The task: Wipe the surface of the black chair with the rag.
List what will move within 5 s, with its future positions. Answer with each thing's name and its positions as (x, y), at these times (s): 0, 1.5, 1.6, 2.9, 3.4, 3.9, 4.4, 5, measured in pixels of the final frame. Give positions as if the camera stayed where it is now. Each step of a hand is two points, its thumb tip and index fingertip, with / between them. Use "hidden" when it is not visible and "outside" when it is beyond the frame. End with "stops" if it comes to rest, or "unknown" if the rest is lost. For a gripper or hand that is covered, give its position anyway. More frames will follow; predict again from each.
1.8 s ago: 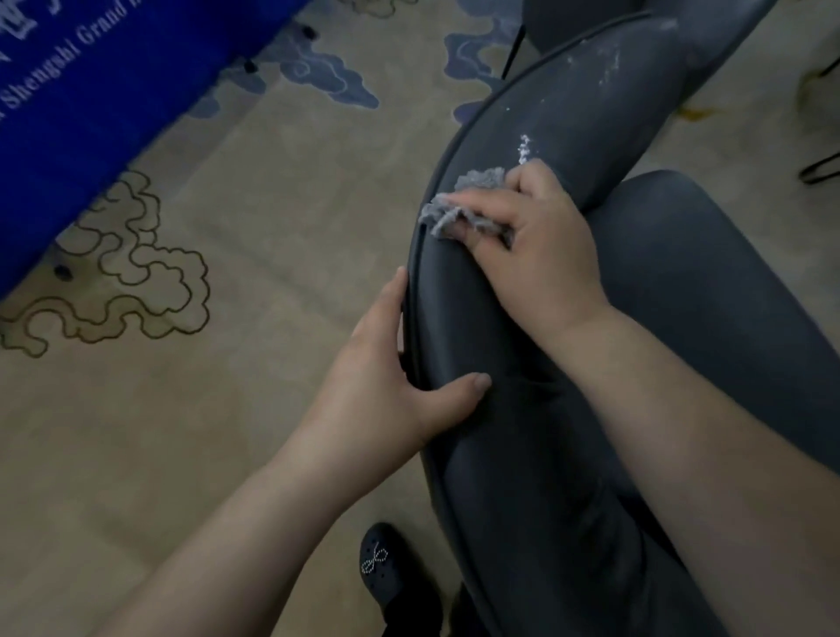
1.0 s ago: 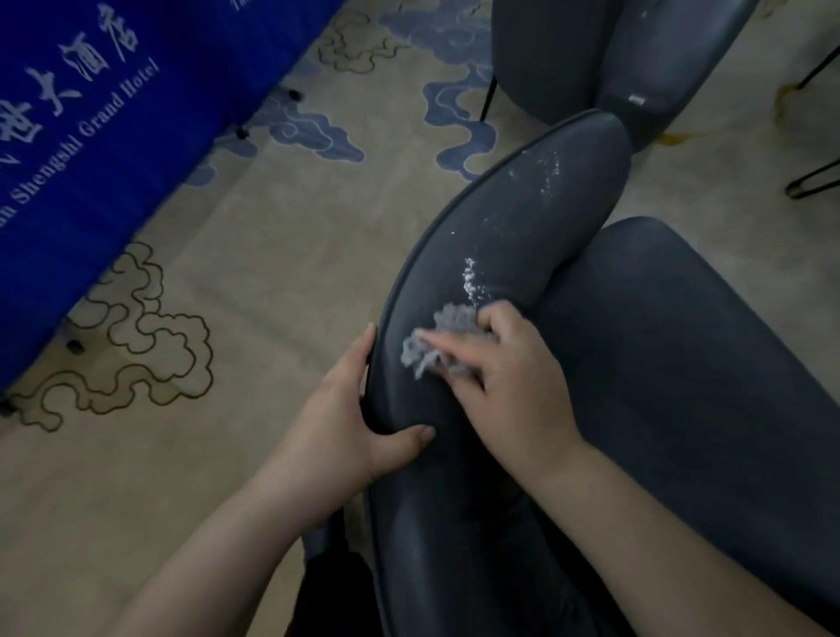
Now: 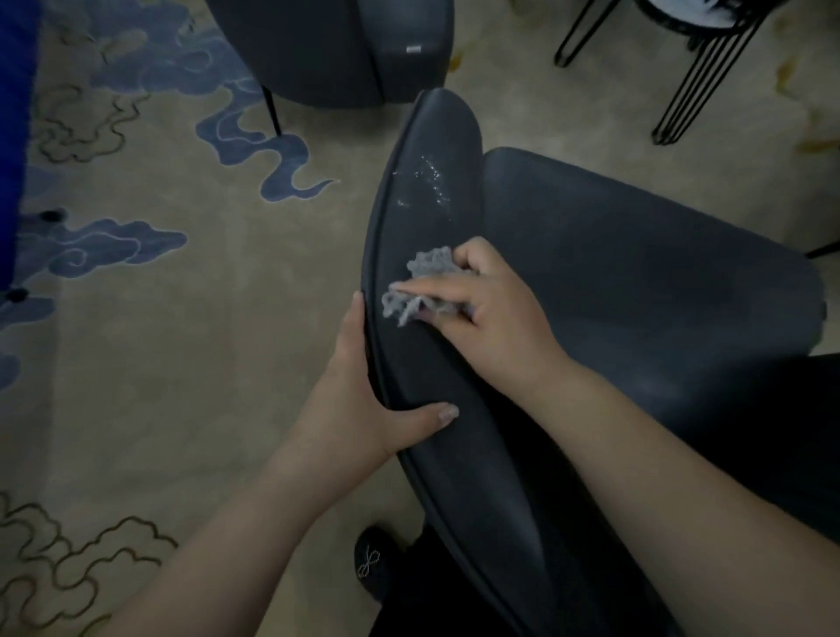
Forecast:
gray rag: (427, 286) (432, 205) (428, 193) (460, 184) (469, 222) (536, 281) (547, 283) (367, 41)
left hand: (459, 418)/(372, 279) (417, 263)/(395, 154) (416, 257)/(396, 148) (428, 254)/(402, 145) (431, 298)/(394, 186) (428, 335)/(381, 224) (410, 319)/(374, 221) (178, 143)/(174, 67)
right hand: (420, 307)/(397, 278) (417, 221)/(407, 189) (413, 210)/(404, 175) (445, 200)/(445, 164) (454, 235)/(452, 198) (519, 289)/(527, 253) (538, 284)/(540, 262) (357, 22)/(356, 22)

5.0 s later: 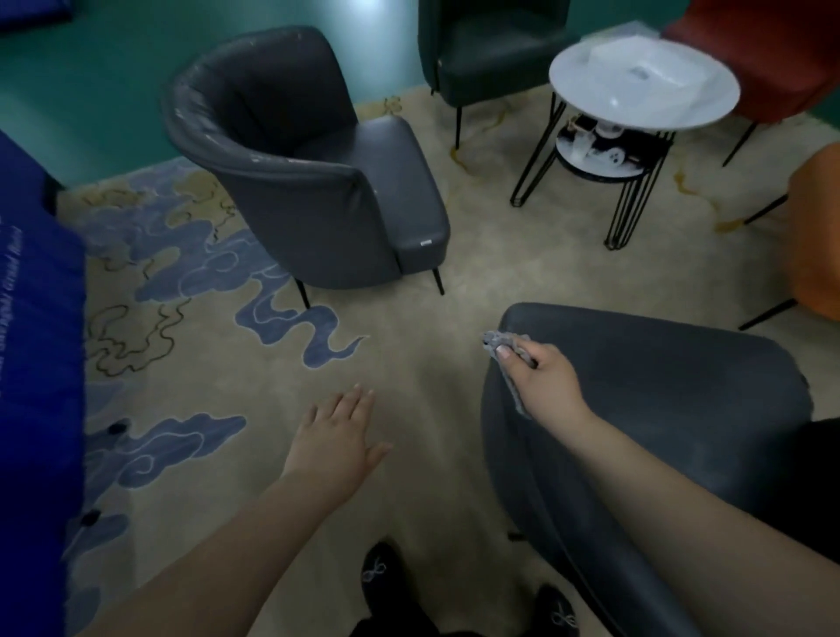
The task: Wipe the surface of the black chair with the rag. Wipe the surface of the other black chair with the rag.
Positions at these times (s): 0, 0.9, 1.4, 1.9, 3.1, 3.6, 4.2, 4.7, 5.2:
gray rag: (507, 355) (454, 175) (446, 101) (419, 42) (386, 51) (358, 82) (361, 168) (353, 181) (375, 189)
left hand: (390, 434)/(369, 378) (349, 232)/(335, 205) (348, 151)/(341, 127) (323, 106)/(313, 87) (390, 124)/(360, 130) (392, 142)/(363, 157) (399, 191)/(364, 205) stops
right hand: (501, 348)/(493, 341) (451, 170)/(442, 167) (442, 94)/(439, 98) (414, 38)/(411, 42) (383, 51)/(379, 55) (357, 83)/(355, 90) (364, 170)/(351, 171) (361, 181)/(353, 185) (382, 186)/(375, 190)

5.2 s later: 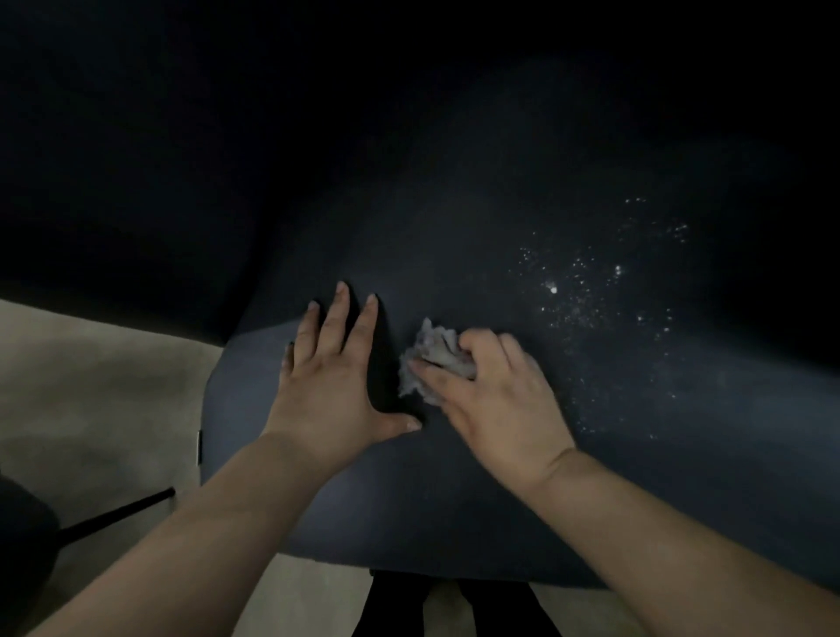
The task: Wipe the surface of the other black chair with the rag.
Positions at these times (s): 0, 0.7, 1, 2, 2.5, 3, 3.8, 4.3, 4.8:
gray rag: (436, 360) (552, 230) (621, 212) (644, 163) (506, 276) (588, 293) (572, 379) (586, 378) (641, 381)
left hand: (421, 423)/(367, 288) (514, 349)/(476, 204) (516, 348)/(479, 204) (495, 344)/(463, 211) (491, 371)/(445, 242) (518, 403)/(487, 264) (514, 445)/(499, 303) (485, 450)/(478, 309) (414, 457)/(423, 324)
right hand: (446, 388)/(424, 355) (569, 259)/(546, 213) (630, 245)/(615, 197) (643, 188)/(625, 148) (517, 303)/(491, 267) (602, 319)/(579, 277) (582, 412)/(571, 362) (597, 413)/(599, 366) (636, 408)/(650, 375)

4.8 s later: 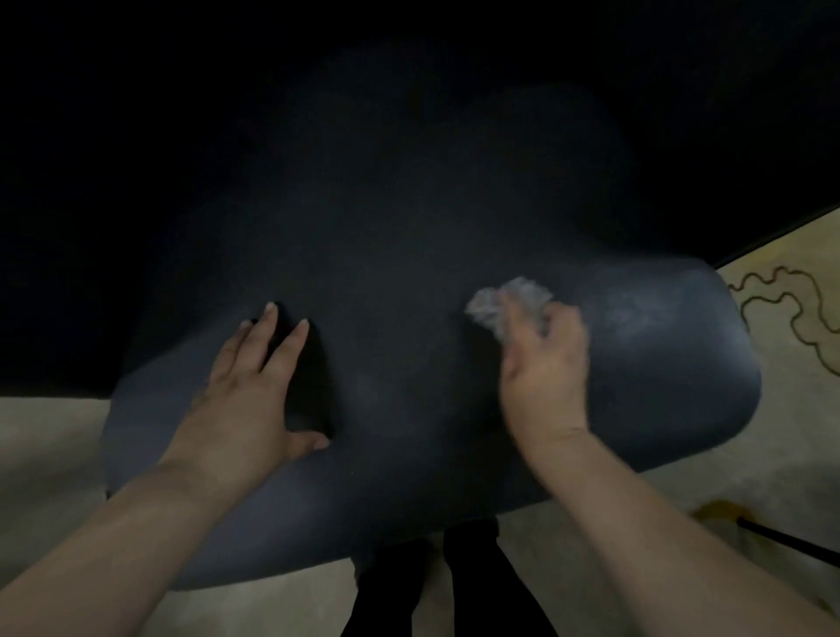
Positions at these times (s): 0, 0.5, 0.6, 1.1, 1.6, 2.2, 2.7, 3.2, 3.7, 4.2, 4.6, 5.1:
gray rag: (509, 307) (410, 350) (339, 403) (375, 358) (460, 240) (372, 176) (335, 70) (270, 237) (341, 156) outside outside outside
left hand: (329, 441)/(302, 313) (283, 478)/(243, 355) (283, 477)/(243, 357) (304, 462)/(256, 345) (373, 381)/(329, 260) (334, 329)/(260, 227) (313, 334)/(217, 228) (299, 359)/(207, 271) (182, 342)/(114, 234) unknown
right hand: (510, 332)/(515, 300) (416, 384)/(406, 334) (351, 438)/(327, 389) (390, 389)/(360, 344) (476, 270)/(456, 227) (389, 190)/(356, 161) (332, 80)/(326, 74) (286, 247)/(256, 242) (368, 187)/(310, 140) outside unknown

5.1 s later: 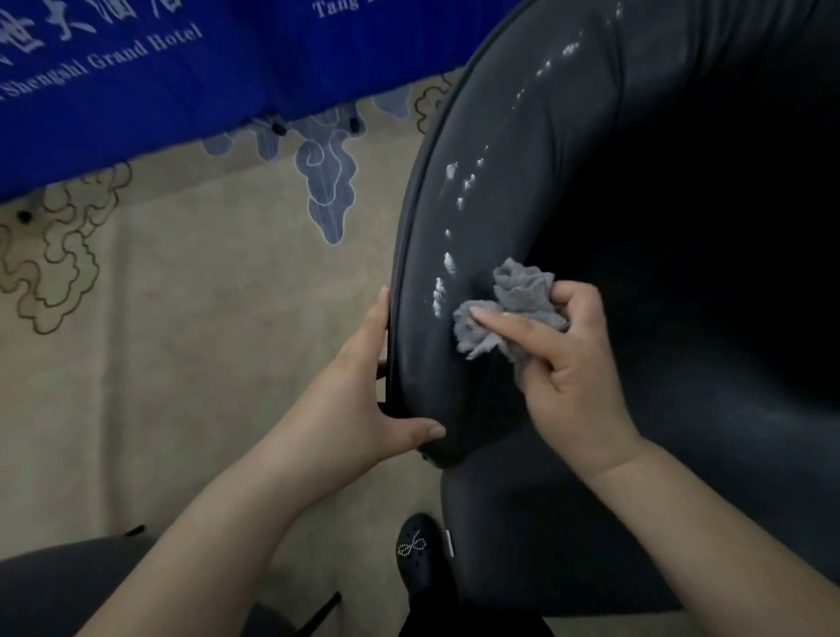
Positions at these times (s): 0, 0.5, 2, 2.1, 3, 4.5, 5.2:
gray rag: (508, 314) (448, 342) (442, 256) (428, 298) (479, 273) (544, 54) (593, 44)
left hand: (450, 436)/(399, 275) (454, 437)/(400, 279) (459, 406)/(396, 267) (454, 405)/(399, 273) (459, 343)/(396, 210) (476, 161)/(474, 33) (520, 84)/outside
right hand: (512, 332)/(486, 299) (452, 348)/(426, 325) (403, 285)/(418, 243) (387, 329)/(401, 286) (444, 277)/(458, 254) (507, 52)/(534, 51) (562, 35)/(580, 45)

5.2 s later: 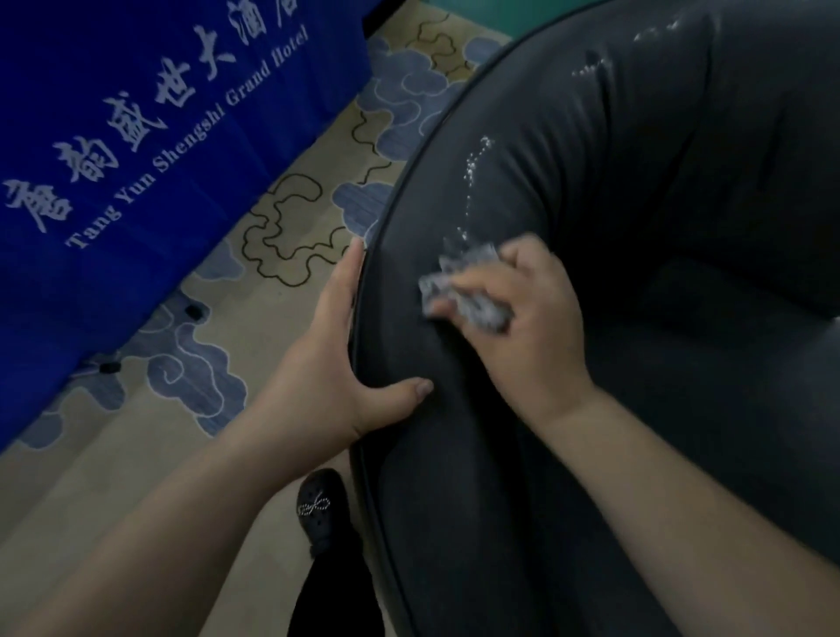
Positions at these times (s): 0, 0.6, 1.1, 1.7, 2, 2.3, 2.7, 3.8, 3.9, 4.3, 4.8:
gray rag: (466, 285) (498, 158) (490, 139) (567, 124) (571, 112) (545, 81) (604, 79) outside (670, 46) (706, 37) (737, 81)
left hand: (430, 388)/(353, 230) (427, 265)/(414, 127) (422, 254)/(433, 112) (466, 172)/(477, 38) (472, 157)/(488, 12) (474, 155)/(490, 44) (528, 110)/(544, 1) (579, 48)/outside (583, 38)/outside (619, 48)/outside (650, 24)/outside
right hand: (429, 298)/(448, 283) (465, 163)/(488, 159) (466, 139)/(483, 117) (537, 123)/(571, 85) (546, 118)/(560, 93) (516, 86)/(531, 66) (581, 83)/(594, 69) outside (643, 51)/(664, 30) (682, 33)/(703, 18) (718, 80)/(750, 55)

